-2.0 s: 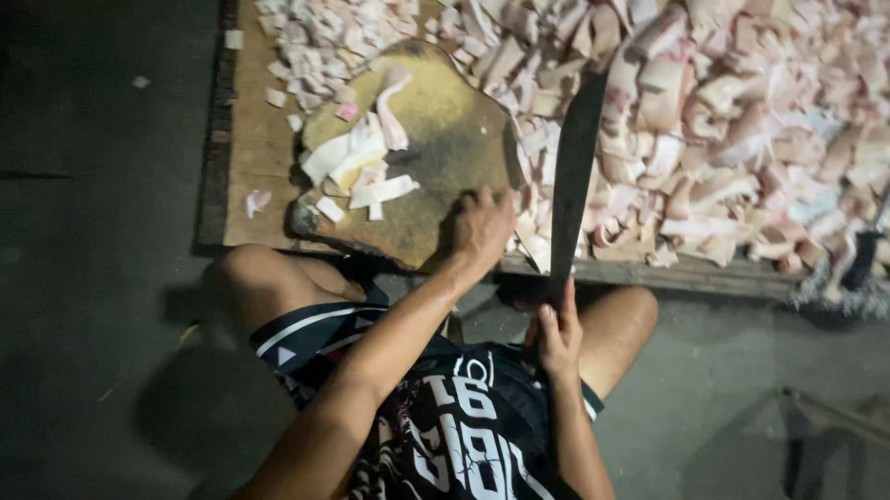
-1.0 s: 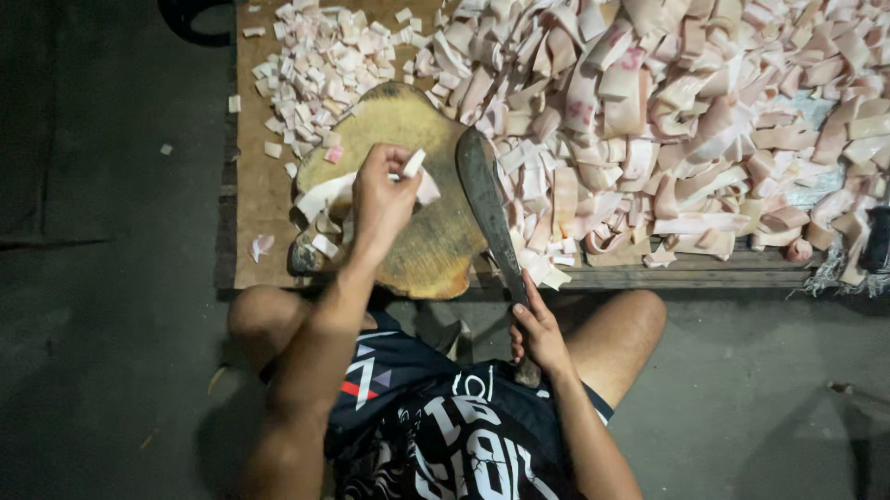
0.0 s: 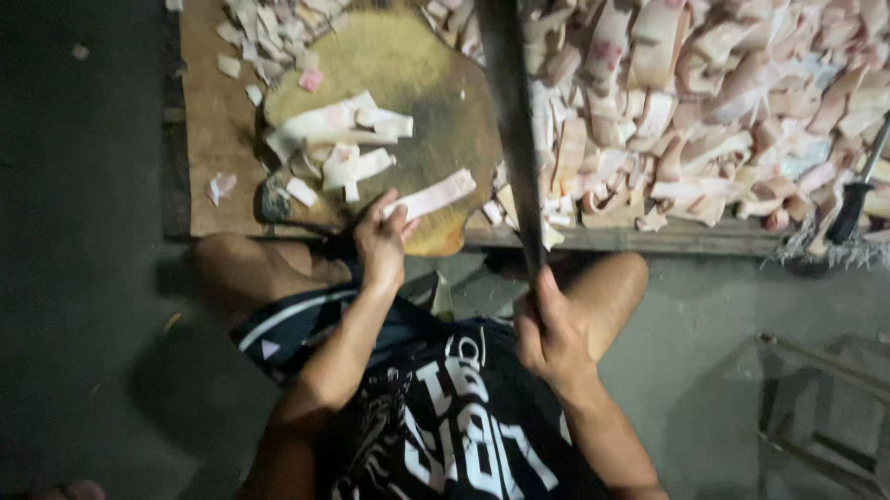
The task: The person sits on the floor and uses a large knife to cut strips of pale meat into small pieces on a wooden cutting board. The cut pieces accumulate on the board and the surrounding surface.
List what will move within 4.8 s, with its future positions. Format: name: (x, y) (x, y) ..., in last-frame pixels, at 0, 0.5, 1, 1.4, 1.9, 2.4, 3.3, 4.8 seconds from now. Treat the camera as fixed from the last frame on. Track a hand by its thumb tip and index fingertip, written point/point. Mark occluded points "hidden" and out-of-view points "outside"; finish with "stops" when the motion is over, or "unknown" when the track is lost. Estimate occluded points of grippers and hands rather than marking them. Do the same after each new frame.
large machete-like knife: (520, 160) (486, 161) (459, 172) (462, 169) (495, 135) (486, 181) (496, 149) (543, 191)
left hand: (401, 211)/(396, 195) (409, 208)/(402, 191) (413, 202)/(408, 186) (421, 199)/(416, 185) (422, 195)/(423, 187) (440, 186)/(439, 182) (392, 195)/(386, 188) (396, 96)/(403, 89)
right hand: (527, 306)/(542, 266) (502, 274)/(510, 233) (479, 266)/(484, 227) (489, 289)/(492, 251) (516, 284)/(532, 242) (504, 269)/(513, 228) (506, 305)/(519, 264) (529, 294)/(552, 259)

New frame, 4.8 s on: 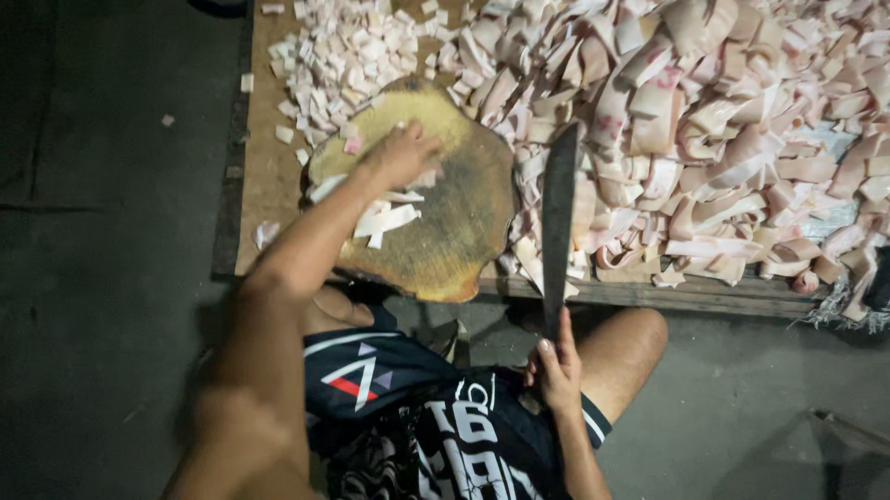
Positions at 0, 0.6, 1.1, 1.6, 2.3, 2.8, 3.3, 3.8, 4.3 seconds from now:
large machete-like knife: (556, 243) (524, 257) (522, 256) (495, 237) (497, 210) (494, 206) (466, 213) (459, 231) (452, 248)
narrow white strip of meat: hidden (438, 186) (479, 244) (453, 257) (445, 260) (457, 253) (444, 245) (447, 249) (448, 241)
left hand: (423, 156)/(430, 150) (435, 193)/(449, 185) (473, 235)/(463, 218) (430, 269)/(426, 248) (411, 275)/(410, 265) (426, 270)/(430, 262) (426, 258)/(427, 247) (430, 248)/(427, 238) (433, 246)/(428, 237)
right hand: (541, 343)/(565, 309) (536, 338)/(547, 302) (538, 333)/(546, 297) (508, 346)/(518, 309) (519, 355)/(525, 322) (520, 338)/(523, 300) (497, 320)/(501, 283) (486, 324)/(487, 286) (485, 340)/(482, 297)

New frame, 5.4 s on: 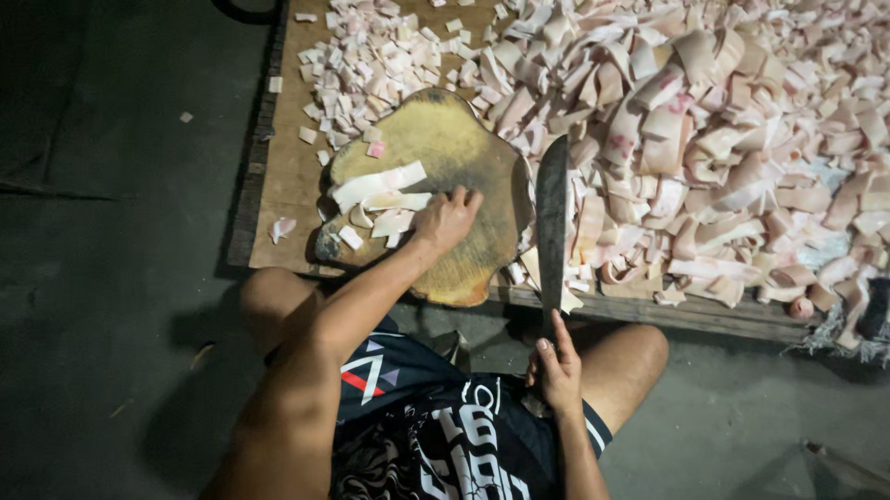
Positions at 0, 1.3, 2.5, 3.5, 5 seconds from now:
large machete-like knife: (551, 250) (521, 251) (523, 195) (472, 215) (508, 201)
long wide strip of pale meat: (377, 183) (405, 159) (457, 244) (443, 250) (466, 246)
left hand: (462, 210)/(466, 197) (422, 169)/(416, 154) (420, 263)/(418, 256) (423, 263)/(417, 257) (449, 254)/(449, 247)
right hand: (540, 342)/(554, 311) (528, 335)/(539, 300) (529, 333)/(545, 294) (499, 313)/(500, 276) (526, 340)/(535, 302)

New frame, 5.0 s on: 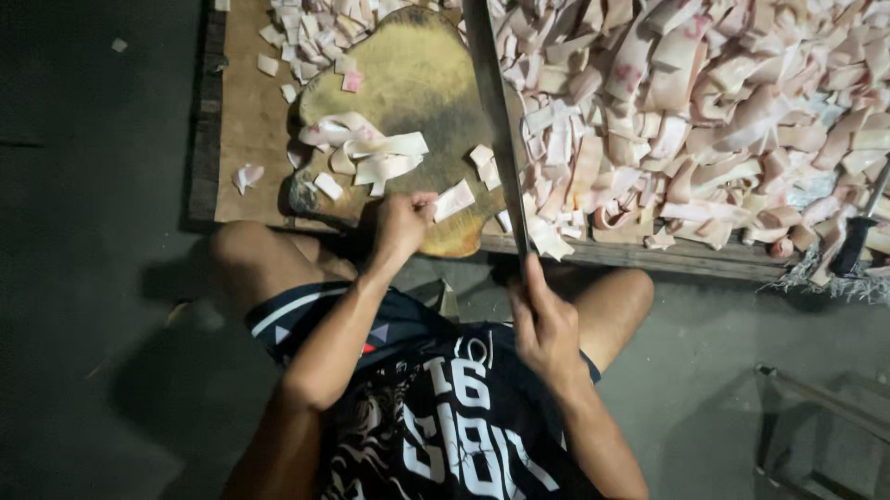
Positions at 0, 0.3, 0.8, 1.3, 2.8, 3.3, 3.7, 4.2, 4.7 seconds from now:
large machete-like knife: (505, 153) (468, 205) (483, 164) (472, 164) (508, 221) (509, 220) stops
cream-colored strip of meat: (388, 146) (388, 146) (388, 146) (388, 146) (388, 146) (388, 146) (388, 146) (388, 146) (413, 141)
left hand: (433, 210)/(432, 203) (435, 205)/(434, 196) (433, 199)/(433, 191) (436, 195)/(431, 184) (372, 14)/outside (403, 62)/(407, 43) (366, 84)/(371, 39) (380, 92)/(365, 91) (417, 165)/(403, 131)
right hand: (521, 302)/(532, 263) (488, 290)/(496, 249) (505, 307)/(517, 269) (494, 301)/(503, 263) (518, 310)/(532, 274) (522, 298)/(532, 264) stops

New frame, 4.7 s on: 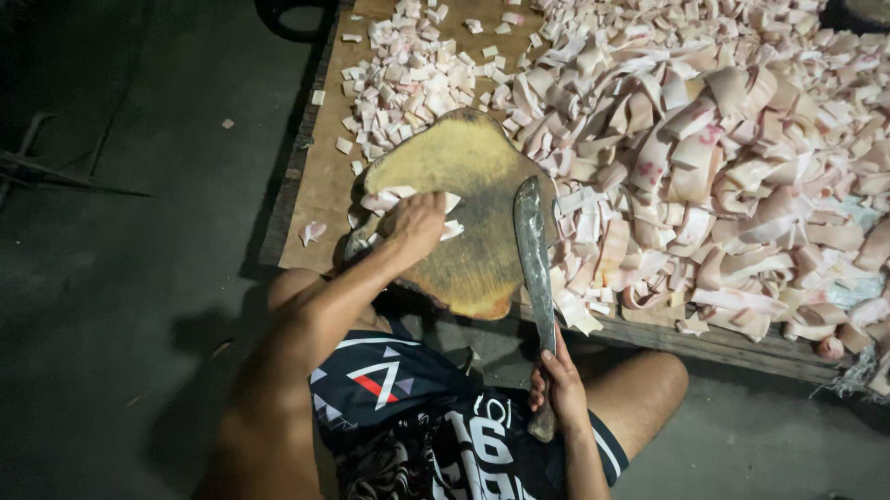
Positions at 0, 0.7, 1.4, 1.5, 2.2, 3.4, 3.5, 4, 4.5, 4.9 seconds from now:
large machete-like knife: (537, 278) (528, 273) (507, 210) (527, 212) (493, 221) (487, 230) (482, 244) (480, 237) (543, 232) (598, 238)
cream-colored strip of meat: (442, 203) (480, 265) (465, 257) (464, 258) (471, 263) (486, 264) (480, 259) (479, 271) (469, 262) hidden
left hand: (448, 225)/(439, 196) (485, 286)/(490, 251) (443, 268)/(439, 259) (441, 267)/(437, 258) (447, 266)/(449, 264) (459, 262)/(460, 260) (460, 262)/(462, 260) (463, 262)/(464, 265) (458, 256)/(460, 245) (512, 223)/(509, 213)
right hand: (545, 352)/(554, 320) (531, 343)/(545, 311) (530, 342)/(538, 305) (537, 345)/(548, 307) (521, 341)/(522, 302) (514, 343)/(516, 307) (511, 346)/(513, 308) (507, 348)/(510, 312) (540, 345)/(559, 309) (570, 359)/(597, 325)

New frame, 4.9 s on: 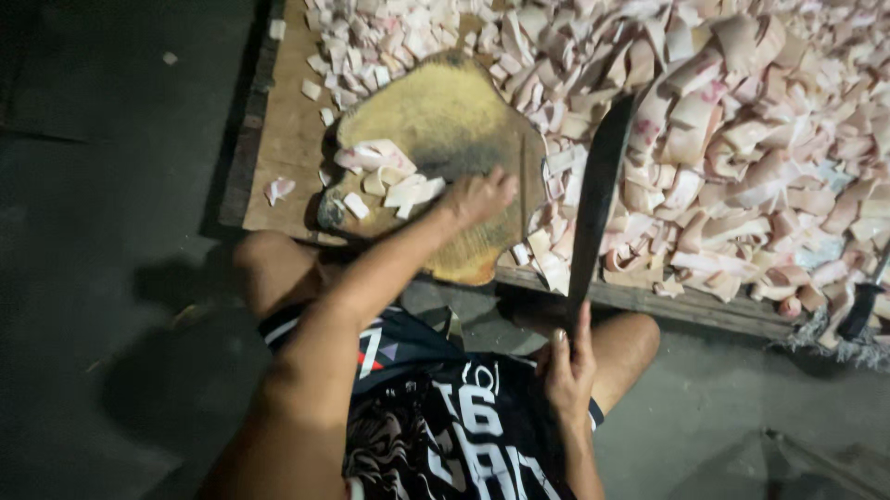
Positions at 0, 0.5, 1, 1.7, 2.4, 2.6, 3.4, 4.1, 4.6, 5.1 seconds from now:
large machete-like knife: (594, 215) (505, 240) (506, 235) (528, 239) (512, 196) (541, 186) (488, 220) (483, 207) (477, 222) (567, 226)
short white strip of meat: (416, 192) (416, 192) (416, 192) (495, 220) (479, 221) (478, 217) (467, 228) (457, 225) (458, 224) hidden
left hand: (502, 193)/(500, 181) (418, 59)/(425, 57) (418, 139)/(404, 141) (483, 207)/(481, 196) (450, 221)/(447, 229) (449, 224)/(448, 219) (446, 221)/(441, 215) (445, 225)/(439, 214) (446, 221)/(439, 212) (493, 240)/(480, 201)
right hand: (557, 334)/(585, 303) (507, 332)/(523, 297) (513, 325)/(529, 290) (517, 320)/(533, 285) (523, 318)/(537, 280) (532, 314)/(549, 282) (499, 302)/(506, 263) (500, 317)/(508, 279) (492, 314)/(501, 280) (546, 328)/(568, 297)

